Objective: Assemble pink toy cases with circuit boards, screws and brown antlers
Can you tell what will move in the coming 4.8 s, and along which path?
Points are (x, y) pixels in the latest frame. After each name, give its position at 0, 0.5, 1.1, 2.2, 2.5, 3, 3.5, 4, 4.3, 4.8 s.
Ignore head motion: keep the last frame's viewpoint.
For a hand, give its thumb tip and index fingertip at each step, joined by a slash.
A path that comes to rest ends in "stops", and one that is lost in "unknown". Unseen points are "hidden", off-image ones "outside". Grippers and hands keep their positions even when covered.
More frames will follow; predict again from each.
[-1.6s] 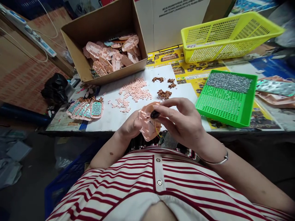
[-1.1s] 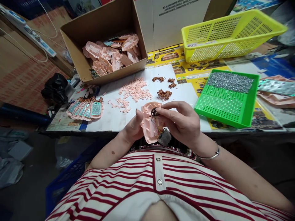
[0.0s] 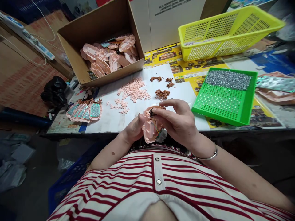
pink toy case with wired circuit board: (151, 126) (151, 123) (143, 120) (151, 127) (151, 125) (152, 126) (152, 126) (155, 127) stops
left hand: (141, 114)/(163, 109) (159, 112)/(158, 112) (148, 107)/(147, 107) (159, 118)/(157, 117) (159, 117)/(156, 114) (161, 116)/(157, 115) (159, 117)/(158, 115) (160, 120)/(159, 117) (161, 120)/(157, 119) (157, 121)/(158, 118)
right hand: (157, 116)/(152, 112) (157, 114)/(153, 108) (163, 138)/(155, 129) (166, 107)/(166, 102) (168, 111)/(171, 110) (160, 113)/(164, 109) (163, 110)/(166, 105) (155, 108)/(150, 106) (150, 108)/(149, 111) (162, 111)/(159, 100)

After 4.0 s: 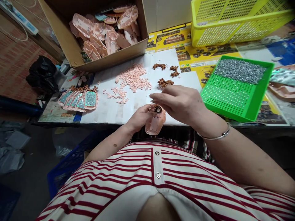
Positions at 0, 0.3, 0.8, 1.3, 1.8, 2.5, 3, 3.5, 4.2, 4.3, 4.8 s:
left hand: (162, 112)/(160, 109) (162, 112)/(158, 112) (158, 113)/(159, 110) (159, 113)/(160, 109) (160, 112)/(158, 111) (157, 110)/(158, 110) (156, 111)/(158, 108) (157, 110)/(158, 109) (156, 110)/(156, 109) (155, 113)/(155, 110) (156, 110)/(156, 110)
right hand: (157, 99)/(151, 97) (152, 98)/(150, 103) (165, 103)/(162, 90) (171, 101)/(168, 102) (165, 94)/(164, 96) (160, 121)/(156, 118) (161, 123)/(156, 120) (161, 123)/(155, 120) (156, 126)/(154, 121) (156, 125)/(153, 121) (152, 134)/(152, 122)

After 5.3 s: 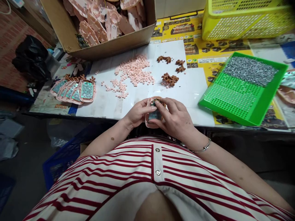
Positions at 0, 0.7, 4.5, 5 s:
pink toy case with wired circuit board: (154, 112) (159, 110) (189, 104) (187, 112)
left hand: (158, 109)/(161, 101) (170, 111)/(168, 99) (201, 104)/(196, 99) (197, 114)/(195, 107)
right hand: (150, 121)/(153, 101) (160, 117)/(162, 100) unknown

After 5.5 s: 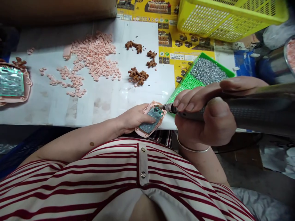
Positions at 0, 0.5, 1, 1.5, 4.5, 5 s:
pink toy case with wired circuit board: (151, 120) (151, 119) (151, 119) (150, 113) (151, 112) (148, 114)
electric screwdriver: (235, 109) (233, 107) (232, 105) hidden hidden (253, 166)
left hand: (159, 123)/(160, 114) (159, 123)/(161, 113) (160, 123)/(160, 115) (159, 116)/(158, 106) (158, 116)/(160, 106) (154, 118)/(157, 108)
right hand: (212, 102)/(198, 111) (209, 102)/(197, 110) (189, 97)/(193, 90) unknown

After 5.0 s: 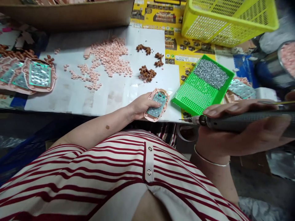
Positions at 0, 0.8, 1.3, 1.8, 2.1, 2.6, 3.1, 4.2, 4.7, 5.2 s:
pink toy case with wired circuit board: (156, 105) (124, 99) (124, 97) (125, 97) (131, 101) (126, 98) (128, 101) (127, 102) stops
brown toy antlers: (147, 74) (147, 74) (160, 66) (156, 74) (139, 81) (145, 84) (138, 81) (138, 81) (138, 82) (136, 86)
left hand: (163, 107)/(165, 99) (128, 97)/(133, 91) (128, 97)/(133, 87) (129, 96)/(133, 87) (134, 105)/(140, 94) (132, 98)/(135, 86) (134, 101)/(137, 93) (135, 102)/(138, 94) (134, 103)/(138, 94) (135, 105)/(139, 98)
right hand: (283, 118)/outside (146, 78)/(147, 71) (154, 61)/(164, 64) (161, 55)/(161, 63) (139, 66)/(147, 81) (144, 86)/(146, 84) (143, 85)/(147, 83) (141, 86)/(147, 85) (139, 87)/(146, 85) (135, 81)/(137, 82)

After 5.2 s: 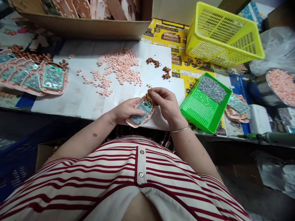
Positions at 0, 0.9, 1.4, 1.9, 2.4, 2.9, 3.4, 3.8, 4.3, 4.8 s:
pink toy case with wired circuit board: (142, 112) (137, 107) (59, 82) (31, 67) (35, 70) (38, 73) stops
brown toy antlers: (151, 96) (147, 91) (60, 64) (38, 55) (48, 58) stops
pink toy case with wired circuit board: hidden hidden hidden outside outside outside outside (142, 67) (175, 83) (166, 85)
left hand: (149, 114)/(150, 107) (145, 106)/(144, 100) (66, 85)/(53, 66) (44, 68)/(22, 52) outside/(73, 3) outside outside (134, 80)/(124, 71) (148, 131)/(157, 60) (185, 133)/(180, 49)
right hand: (151, 92)/(150, 92) (160, 101)/(159, 103) (154, 108)/(155, 108) (152, 109)/(151, 110) (152, 106)/(149, 109) (151, 107)/(149, 109) (152, 105)/(149, 107) (155, 97)/(162, 77) (185, 81)/(165, 80) (168, 84)/(143, 94)

